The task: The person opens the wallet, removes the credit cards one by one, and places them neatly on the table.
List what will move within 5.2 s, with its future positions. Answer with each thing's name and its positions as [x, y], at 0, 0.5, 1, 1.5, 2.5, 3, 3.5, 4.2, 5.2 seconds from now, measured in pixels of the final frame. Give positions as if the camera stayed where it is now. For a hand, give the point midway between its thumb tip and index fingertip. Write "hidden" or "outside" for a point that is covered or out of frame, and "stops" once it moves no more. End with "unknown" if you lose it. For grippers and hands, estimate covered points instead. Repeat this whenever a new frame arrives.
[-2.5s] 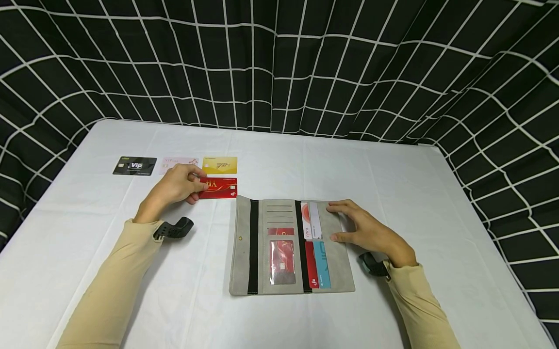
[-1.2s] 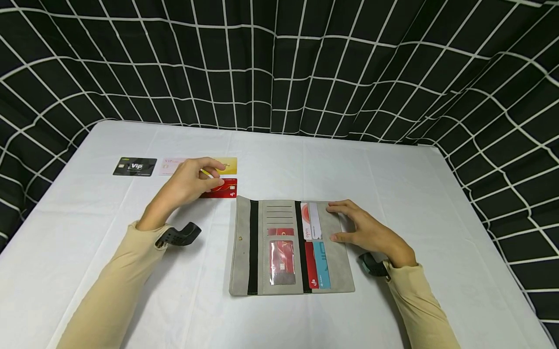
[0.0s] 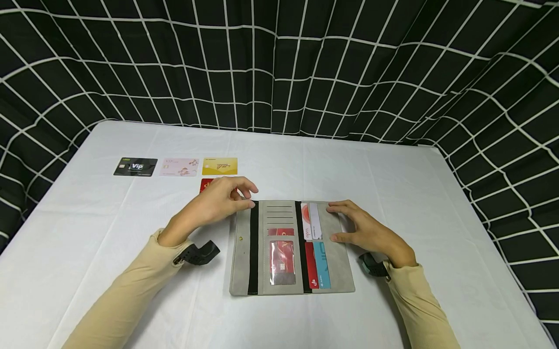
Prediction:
left hand: [259, 199] [271, 207] [281, 218] [285, 230] [287, 235] [285, 231] [280, 231] stops

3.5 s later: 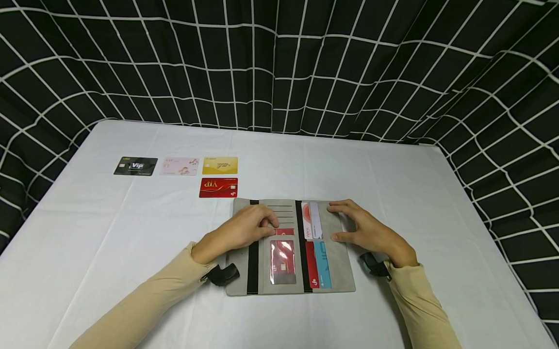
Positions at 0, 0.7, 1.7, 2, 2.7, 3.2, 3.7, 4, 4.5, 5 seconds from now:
red VIP card: [281, 250] [281, 250] [281, 250] [282, 250] [281, 242] [281, 241] [280, 233] [279, 226] [280, 220] [280, 219]
left hand: [280, 231] [281, 231] [281, 231] [280, 231] [281, 223] [282, 227] [280, 218] [279, 212] [278, 207] [282, 204]

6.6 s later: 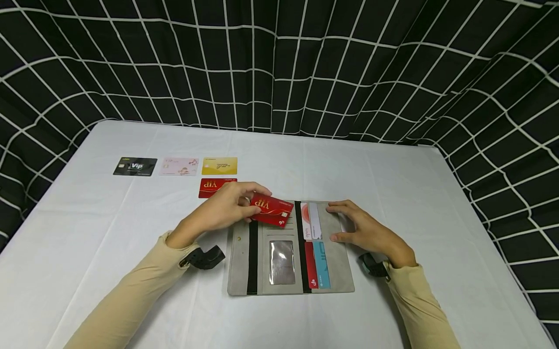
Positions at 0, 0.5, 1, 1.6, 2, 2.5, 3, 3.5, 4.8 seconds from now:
red VIP card: [270, 210] [266, 200] [252, 196] [230, 192] [215, 185] [200, 178] [184, 175] [174, 176] [174, 188]
left hand: [271, 204] [266, 195] [251, 192] [229, 189] [214, 180] [198, 173] [181, 168] [173, 169] [170, 182]

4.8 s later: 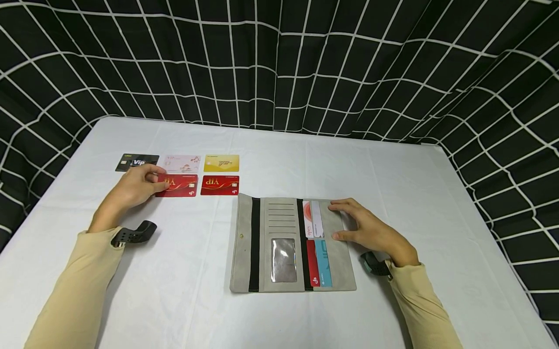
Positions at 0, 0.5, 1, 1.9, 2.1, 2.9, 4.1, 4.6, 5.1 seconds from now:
left hand: [172, 179] [171, 179] [178, 174] [199, 176] [204, 178] [231, 190] [286, 195] [304, 203] [311, 206]

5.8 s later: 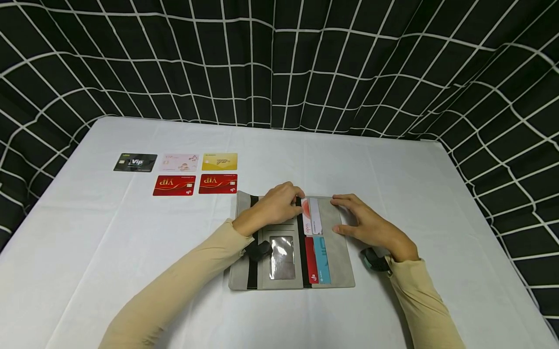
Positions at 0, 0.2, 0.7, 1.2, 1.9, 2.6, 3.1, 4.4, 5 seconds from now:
white card with pink-red circles: [312, 216] [312, 216] [312, 216] [311, 216] [311, 216] [307, 216] [302, 216] [294, 219] [287, 224]
left hand: [309, 204] [309, 204] [309, 204] [307, 203] [313, 205] [310, 206] [306, 206] [298, 211] [292, 212]

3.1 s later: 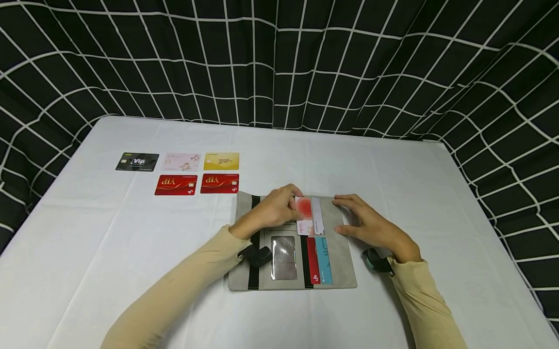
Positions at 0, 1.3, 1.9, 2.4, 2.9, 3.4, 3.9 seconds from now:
white card with pink-red circles: [304, 216] [296, 219] [289, 224] [284, 225] [279, 227] [275, 228] [267, 217]
left hand: [308, 206] [300, 211] [294, 212] [289, 211] [279, 217] [274, 220] [263, 210]

